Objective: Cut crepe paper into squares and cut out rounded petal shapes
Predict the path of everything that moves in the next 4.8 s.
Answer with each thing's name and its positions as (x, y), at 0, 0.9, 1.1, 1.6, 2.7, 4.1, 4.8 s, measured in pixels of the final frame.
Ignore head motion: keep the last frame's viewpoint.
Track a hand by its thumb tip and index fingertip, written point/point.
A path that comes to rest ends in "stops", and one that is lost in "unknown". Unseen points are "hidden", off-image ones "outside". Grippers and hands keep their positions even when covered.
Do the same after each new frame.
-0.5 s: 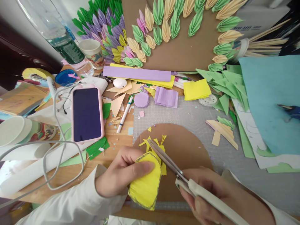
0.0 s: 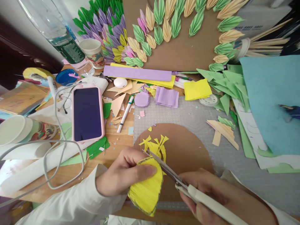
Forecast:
white-handled scissors: (183, 172) (183, 160) (186, 159) (205, 171) (218, 151) (206, 137) (207, 141)
yellow crepe paper petal stack: (146, 186) (164, 171) (165, 167) (171, 183) (169, 164) (139, 100) (139, 100)
yellow crepe paper scraps: (155, 146) (155, 146) (155, 146) (155, 146) (155, 146) (159, 159) hidden
left hand: (160, 167)/(142, 189) (167, 168)/(159, 187) (171, 171)/(164, 186) (175, 209)/(193, 214) (181, 192)/(173, 172) (157, 163)/(166, 139) (161, 177)/(165, 177)

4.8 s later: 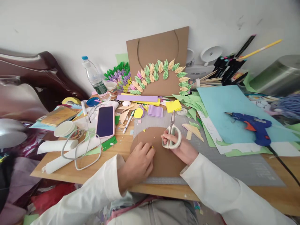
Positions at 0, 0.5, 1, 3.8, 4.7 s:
white-handled scissors: (172, 128) (172, 129) (171, 128) (188, 125) (195, 130)
yellow crepe paper petal stack: (138, 113) (138, 113) (138, 113) (138, 112) (135, 101)
left hand: (151, 158)/(154, 159) (151, 134)/(147, 131) (142, 118)/(138, 127) (137, 114)/(140, 115) (130, 98)/(132, 101)
right hand: (164, 134)/(165, 133) (164, 134)/(166, 133) (164, 133)/(166, 132) (193, 134)/(192, 132) (206, 137)/(204, 137)

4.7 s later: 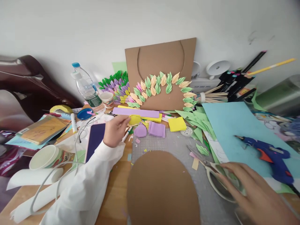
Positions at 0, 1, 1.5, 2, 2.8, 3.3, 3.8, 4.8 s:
yellow crepe paper petal stack: (135, 120) (173, 175) (174, 138) stops
brown cardboard with paper leaves: (161, 76) (161, 76) (161, 76) (161, 76) (159, 78) (170, 44) (162, 65) (159, 62)
pink crepe paper sheet: hidden hidden hidden hidden hidden (173, 99) (173, 99) (171, 168)
left hand: (130, 119)/(132, 120) (156, 194)/(171, 183) (159, 187)/(157, 187) (156, 181)/(157, 185) (153, 180)/(157, 184) (153, 178)/(157, 184) (166, 146)/(169, 136) (173, 178)/(177, 168)
right hand: (224, 178)/(219, 173) (169, 168)/(164, 162) (175, 137)/(173, 133) (183, 90)/(184, 87) (181, 78)/(182, 75) (196, 57)/(197, 55) (184, 69)/(184, 68) (179, 70)/(180, 69)

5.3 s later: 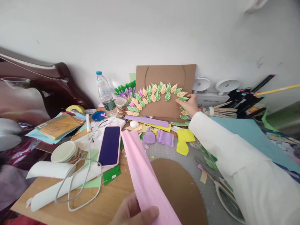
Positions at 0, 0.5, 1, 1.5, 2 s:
pink crepe paper sheet: (175, 186) (168, 197) (160, 208) (153, 221) (163, 201)
right hand: (182, 97)/(185, 94) (178, 138)/(173, 136) outside outside/(175, 222) outside

